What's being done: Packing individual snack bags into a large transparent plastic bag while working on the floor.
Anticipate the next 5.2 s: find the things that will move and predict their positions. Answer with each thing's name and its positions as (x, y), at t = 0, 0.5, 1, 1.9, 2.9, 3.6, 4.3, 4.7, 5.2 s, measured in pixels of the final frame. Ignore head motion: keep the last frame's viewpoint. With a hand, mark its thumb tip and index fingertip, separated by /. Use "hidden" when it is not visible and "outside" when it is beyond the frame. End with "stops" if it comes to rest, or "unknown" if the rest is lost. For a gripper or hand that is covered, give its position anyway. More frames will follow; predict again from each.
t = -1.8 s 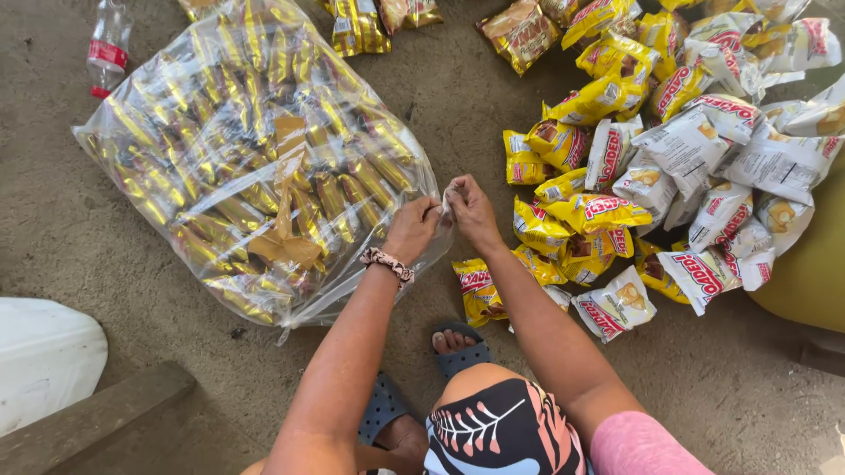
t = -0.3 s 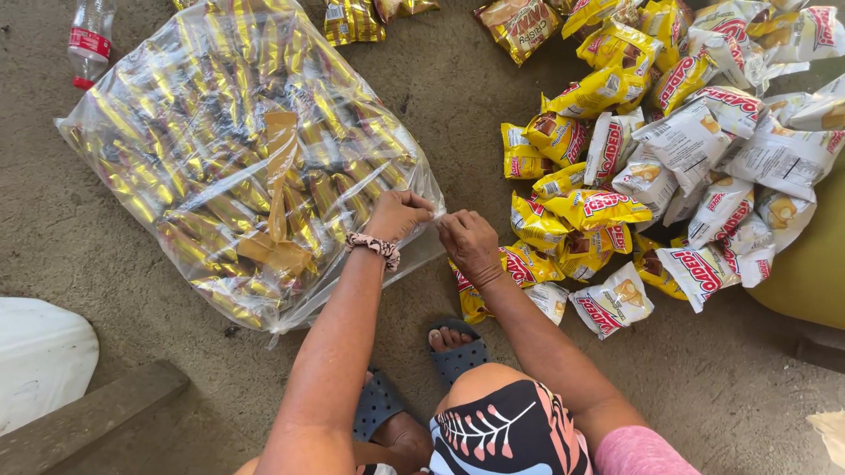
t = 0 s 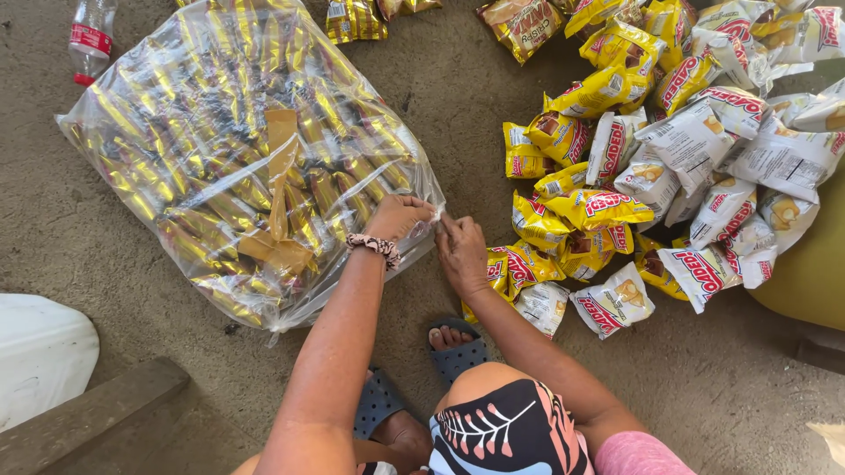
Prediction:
left hand: (430, 215)/(431, 212) (432, 215)/(430, 214) (414, 197)/(430, 181) (401, 168)/(406, 146) (411, 220)/(407, 220) (431, 218)/(433, 222) (427, 231)/(428, 220) (422, 220)/(432, 227) (412, 226)/(409, 222)
right hand: (437, 232)/(441, 214) (444, 220)/(447, 217) (442, 252)/(444, 245) (441, 225)/(443, 222) (433, 213)/(438, 209) (449, 239)/(454, 236) (439, 228)/(422, 219) (433, 229)/(428, 217) (416, 219)/(415, 212)

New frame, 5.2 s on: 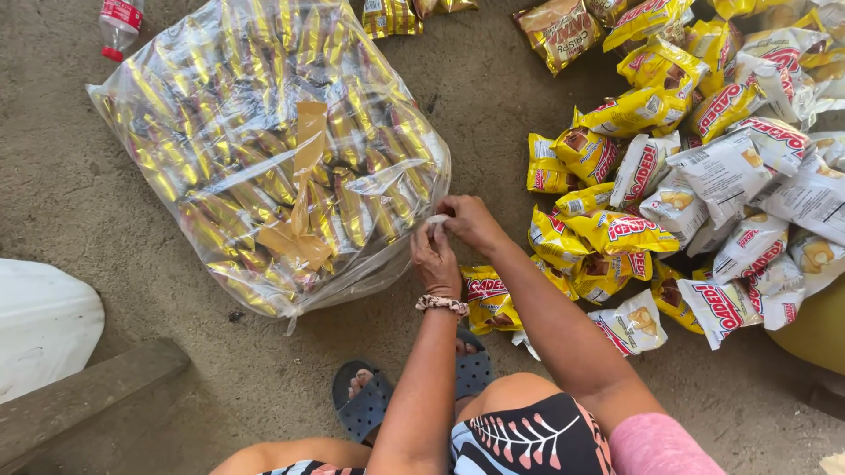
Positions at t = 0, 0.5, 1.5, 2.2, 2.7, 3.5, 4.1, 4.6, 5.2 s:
large clear plastic bag of gold snack packs: (277, 148) (278, 150) (285, 151) (285, 148) (289, 156) (311, 151) (314, 161) (276, 148) (122, 61)
left hand: (435, 225)/(432, 220) (428, 222)/(428, 229) (441, 234)/(435, 225) (450, 230)/(454, 226) (426, 243)/(415, 239) (316, 305)/(306, 297) (340, 320)/(281, 293) (239, 252)/(234, 235) outside
right hand: (438, 218)/(437, 211) (448, 239)/(442, 229) (444, 225)/(438, 218) (457, 225)/(454, 227) (464, 220)/(461, 223) (463, 226)/(456, 217) (470, 229)/(459, 220) (443, 145)/(426, 122) (468, 103)/(442, 108)

